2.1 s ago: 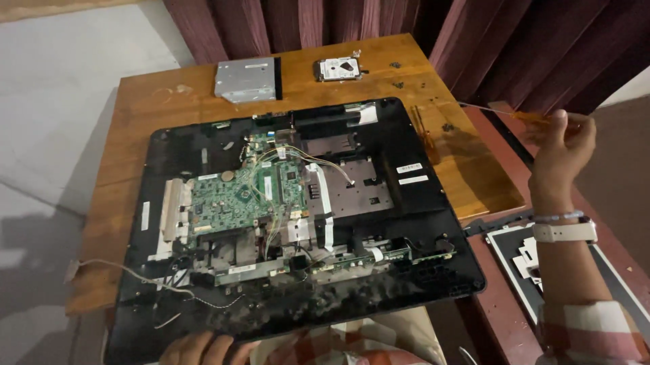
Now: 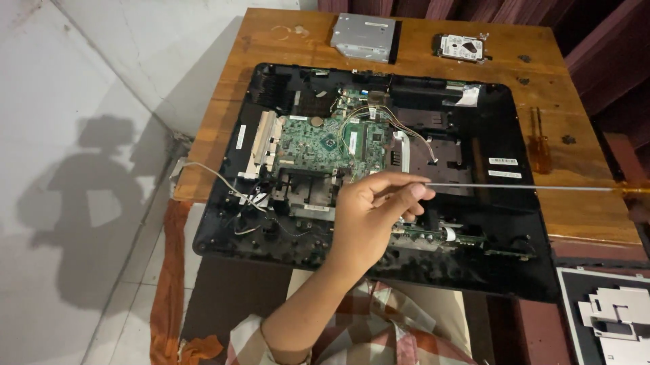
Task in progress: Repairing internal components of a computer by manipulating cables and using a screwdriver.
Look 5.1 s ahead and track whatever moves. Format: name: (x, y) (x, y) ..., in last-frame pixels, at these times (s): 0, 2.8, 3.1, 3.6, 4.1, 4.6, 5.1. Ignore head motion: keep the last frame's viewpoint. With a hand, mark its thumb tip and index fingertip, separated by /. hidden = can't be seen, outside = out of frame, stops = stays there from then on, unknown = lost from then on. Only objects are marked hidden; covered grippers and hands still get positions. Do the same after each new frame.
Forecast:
long screwdriver with orange handle: (620, 190) (479, 129) (404, 132) (401, 137) (400, 138) (397, 144) (383, 143)
left hand: (424, 191)/(426, 181) (391, 185)/(387, 176) (378, 196)/(367, 195) (375, 197)/(371, 191) (373, 198)/(371, 192) (373, 200)/(371, 200) (369, 203)/(361, 205)

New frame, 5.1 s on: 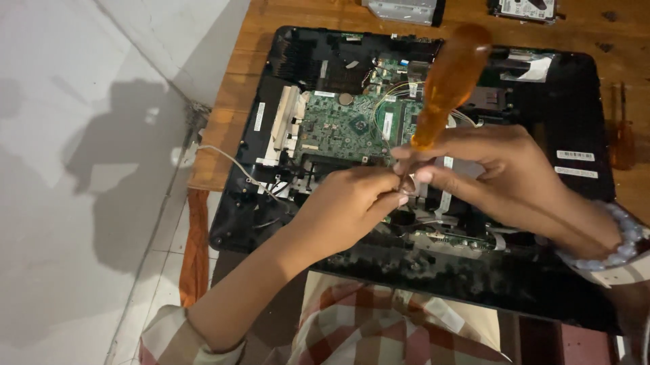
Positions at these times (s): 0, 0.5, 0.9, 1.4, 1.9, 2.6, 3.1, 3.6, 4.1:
long screwdriver with orange handle: (427, 132) (442, 136) (452, 148) (451, 153) outside outside outside outside outside
opened black computer chassis with motherboard: (421, 157) (421, 157) (421, 157) (421, 157) (421, 157) (424, 164) (423, 155) (405, 148) (440, 157)
left hand: (403, 202)/(393, 203) (410, 202)/(405, 192) (416, 203)/(407, 202) (405, 204)/(406, 205) (363, 221)/(365, 210) (335, 218)/(331, 204) (339, 226)/(329, 207) (315, 208)/(300, 199) (339, 211)/(332, 206)
right hand: (418, 181)/(405, 157) (408, 177)/(414, 162) (402, 181)/(414, 172) (410, 180)/(426, 160) outside outside outside outside outside

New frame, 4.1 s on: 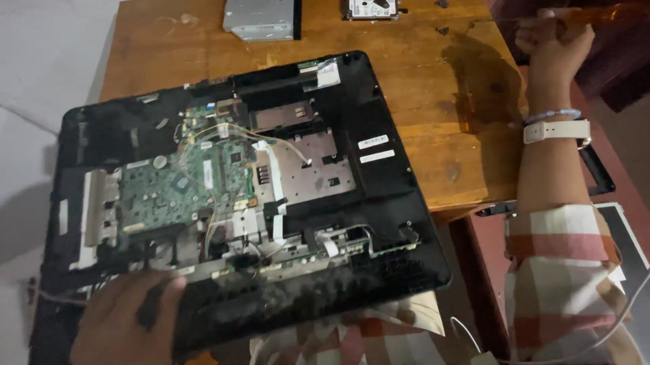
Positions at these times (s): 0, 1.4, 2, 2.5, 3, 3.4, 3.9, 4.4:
long screwdriver with orange handle: (564, 16) (547, 46) (537, 23) (538, 19) (537, 23) (540, 22) (546, 22) (557, 26)
opened black computer chassis with motherboard: (244, 193) (247, 198) (246, 205) stops
left hand: (177, 279)/(171, 276) (188, 288)/(179, 284) (181, 288)/(172, 287) (184, 292)/(177, 292) stops
right hand: (549, 13)/(546, 15) (525, 45)/(516, 46) (516, 27)/(511, 24) (517, 15)/(519, 23) (520, 25)/(507, 31) (521, 19)/(512, 21) (532, 14)/(514, 24) (540, 14)/(519, 27)

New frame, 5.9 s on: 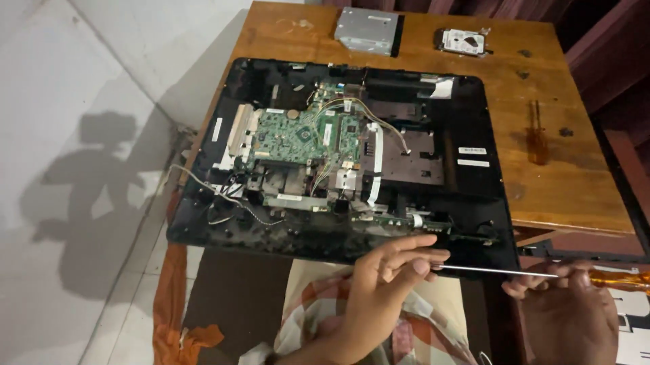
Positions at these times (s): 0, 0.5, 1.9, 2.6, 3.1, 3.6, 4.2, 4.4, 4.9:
long screwdriver with orange handle: (589, 277) (595, 291) (604, 307) (585, 287) (587, 298) (575, 296) (509, 238) (485, 193) (307, 90)
left hand: (426, 261)/(437, 239) (427, 259)/(435, 274) (429, 268)/(426, 272) (431, 288)/(427, 289) (421, 284)/(419, 286) (416, 285)/(408, 286) (354, 246)/(347, 253) (330, 221)/(323, 230) (275, 177)/(274, 175)
right hand: (578, 270)/(569, 271) (580, 288)/(576, 280) (584, 303)/(558, 293) (563, 287)/(551, 282) (565, 297)/(548, 292) (557, 296)/(536, 292) (493, 234)/(469, 241) (463, 193)/(439, 213) (273, 125)/(279, 137)

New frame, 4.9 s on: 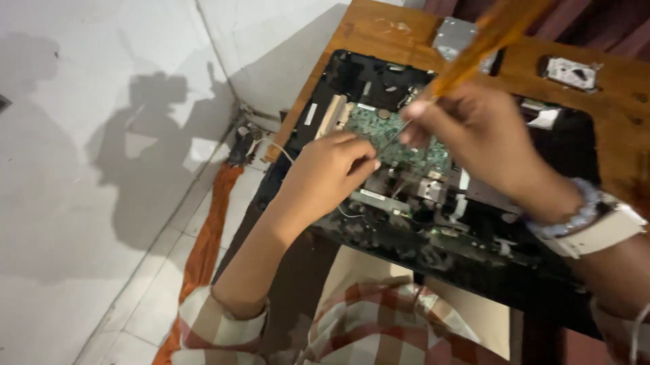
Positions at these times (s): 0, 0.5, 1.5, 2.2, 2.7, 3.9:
long screwdriver with orange handle: (443, 85) (390, 111) (390, 119) (389, 116) (445, 92) outside
left hand: (376, 164)/(373, 162) (358, 179)/(353, 180) (358, 181)/(355, 181) (362, 181)/(357, 181) (367, 181)/(368, 170) (485, 235)/(486, 233)
right hand: (408, 112)/(405, 125) (359, 137)/(364, 144) (364, 144)/(366, 147) (364, 143)/(370, 147) (411, 115)/(407, 127) outside/(643, 248)

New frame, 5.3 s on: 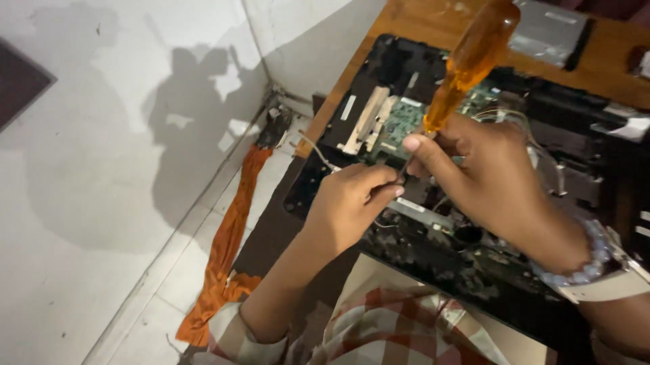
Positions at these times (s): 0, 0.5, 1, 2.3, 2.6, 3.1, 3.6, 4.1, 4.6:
long screwdriver with orange handle: (437, 117) (430, 124) (431, 122) (432, 122) (433, 120) (433, 121) (431, 123) (426, 126) (431, 137)
left hand: (398, 189)/(395, 183) (398, 190)/(385, 192) (396, 189)/(384, 193) (396, 189)/(383, 194) (397, 189)/(386, 192) (396, 187)/(386, 191) (396, 189)/(385, 192) (394, 188)/(386, 193) (399, 191)/(396, 180)
right hand: (410, 143)/(420, 153) (404, 150)/(415, 154) (405, 147)/(415, 154) (405, 148)/(415, 151) (409, 144)/(417, 149) (409, 146)/(414, 145) (406, 148)/(419, 156) (403, 152)/(411, 153) (394, 168)/(403, 155)

